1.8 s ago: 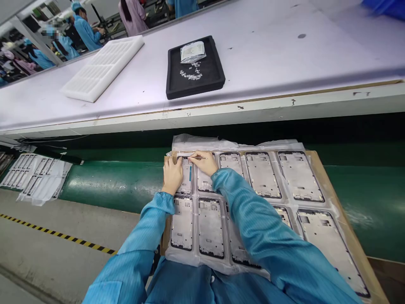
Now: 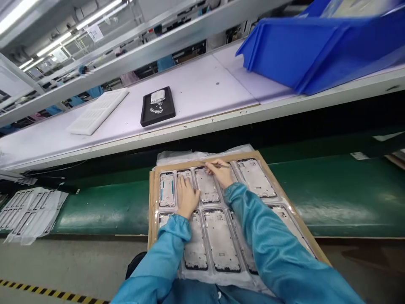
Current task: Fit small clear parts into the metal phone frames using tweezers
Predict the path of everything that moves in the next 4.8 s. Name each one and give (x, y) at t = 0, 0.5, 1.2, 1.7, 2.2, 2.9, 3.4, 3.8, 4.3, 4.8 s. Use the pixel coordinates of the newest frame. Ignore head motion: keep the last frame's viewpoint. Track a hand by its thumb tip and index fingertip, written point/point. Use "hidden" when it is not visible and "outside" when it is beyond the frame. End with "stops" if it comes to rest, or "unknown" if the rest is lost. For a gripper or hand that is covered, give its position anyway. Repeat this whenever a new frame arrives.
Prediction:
metal tweezers: (216, 165) (221, 169) (219, 168) (221, 166) (217, 168) (285, 197) (297, 234) (254, 182) (199, 167) (197, 169)
small clear part: hidden hidden hidden hidden hidden (208, 182) (216, 200) hidden hidden hidden
right hand: (205, 163)/(209, 166) (209, 166)/(212, 170) (210, 165)/(211, 170) (212, 163)/(212, 168) (207, 165)/(210, 170) (251, 197)/(268, 190) (250, 224)/(267, 225) (224, 181)/(226, 180) (188, 168)/(193, 171) (188, 170)/(191, 173)

